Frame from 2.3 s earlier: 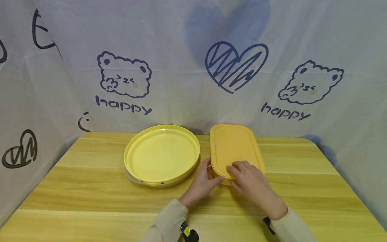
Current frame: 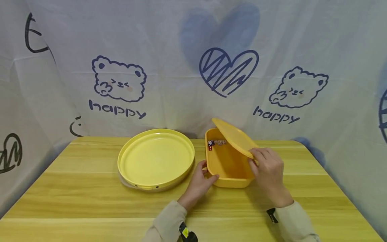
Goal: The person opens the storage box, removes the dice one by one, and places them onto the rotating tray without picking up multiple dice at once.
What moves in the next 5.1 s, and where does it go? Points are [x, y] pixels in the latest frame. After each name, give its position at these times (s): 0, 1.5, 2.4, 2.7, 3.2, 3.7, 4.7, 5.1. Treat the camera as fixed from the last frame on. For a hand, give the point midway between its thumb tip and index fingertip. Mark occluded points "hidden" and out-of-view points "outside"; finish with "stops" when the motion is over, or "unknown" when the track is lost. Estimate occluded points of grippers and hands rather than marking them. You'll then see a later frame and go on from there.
orange-yellow box lid: [236, 138] [277, 151] [278, 163] stops
left hand: [210, 165] [210, 165] [210, 165] [208, 161] [177, 168] [154, 174] [156, 181] [158, 181]
right hand: [246, 151] [285, 167] [299, 176] [298, 172] [286, 164] [279, 163] [271, 161] [264, 147]

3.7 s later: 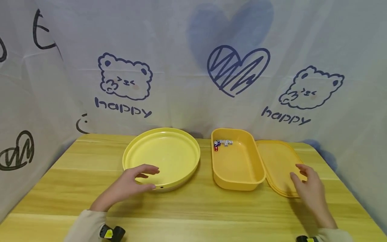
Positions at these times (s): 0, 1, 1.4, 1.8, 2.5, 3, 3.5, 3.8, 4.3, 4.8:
left hand: [159, 175] [161, 182] stops
right hand: [288, 166] [280, 165] [273, 150] [246, 126] [220, 127] [217, 137] [215, 146] [215, 148] [214, 150] [217, 149]

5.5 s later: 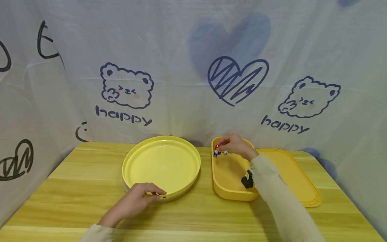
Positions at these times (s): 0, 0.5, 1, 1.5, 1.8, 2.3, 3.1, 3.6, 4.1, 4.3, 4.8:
red die: [217, 147] [211, 149] [198, 158] [191, 166] [187, 169] [189, 172] stops
right hand: [215, 147] [209, 149] [197, 158] [189, 166] [186, 168] [187, 166] [192, 152] [210, 138] [214, 144] [215, 146] [215, 153]

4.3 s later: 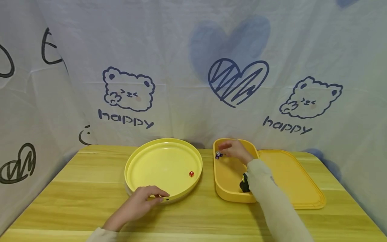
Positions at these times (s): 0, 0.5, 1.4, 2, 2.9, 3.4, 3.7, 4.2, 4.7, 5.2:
blue die: [217, 157] [217, 157] [218, 158] [219, 154] [223, 145] [224, 145] [214, 152] [200, 164] [190, 169] [188, 170]
right hand: [216, 148] [217, 154] [216, 157] [217, 154] [220, 145] [221, 146] [212, 151] [199, 164] [189, 169] [187, 169]

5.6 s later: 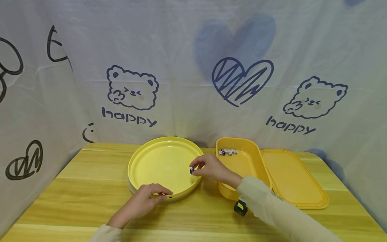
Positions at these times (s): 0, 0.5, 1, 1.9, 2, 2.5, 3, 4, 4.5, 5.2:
white die: [235, 152] [235, 152] [235, 152] [235, 152] [235, 152] [235, 152] [236, 152] [236, 150] [232, 144] [223, 145]
right hand: [190, 168] [192, 167] [194, 159] [226, 136] [229, 136] [233, 144] [234, 150] [232, 150] [228, 143] [218, 144]

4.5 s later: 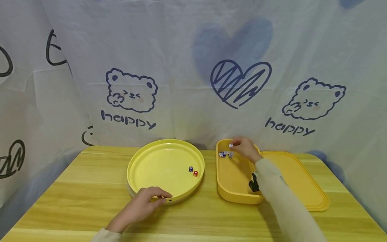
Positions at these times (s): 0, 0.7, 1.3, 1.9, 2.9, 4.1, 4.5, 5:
white die: [231, 145] [222, 146] [205, 156] [197, 169] [193, 175] [150, 156] stops
right hand: [227, 145] [217, 146] [203, 155] [194, 168] [190, 173] [194, 165] [205, 146] [219, 140]

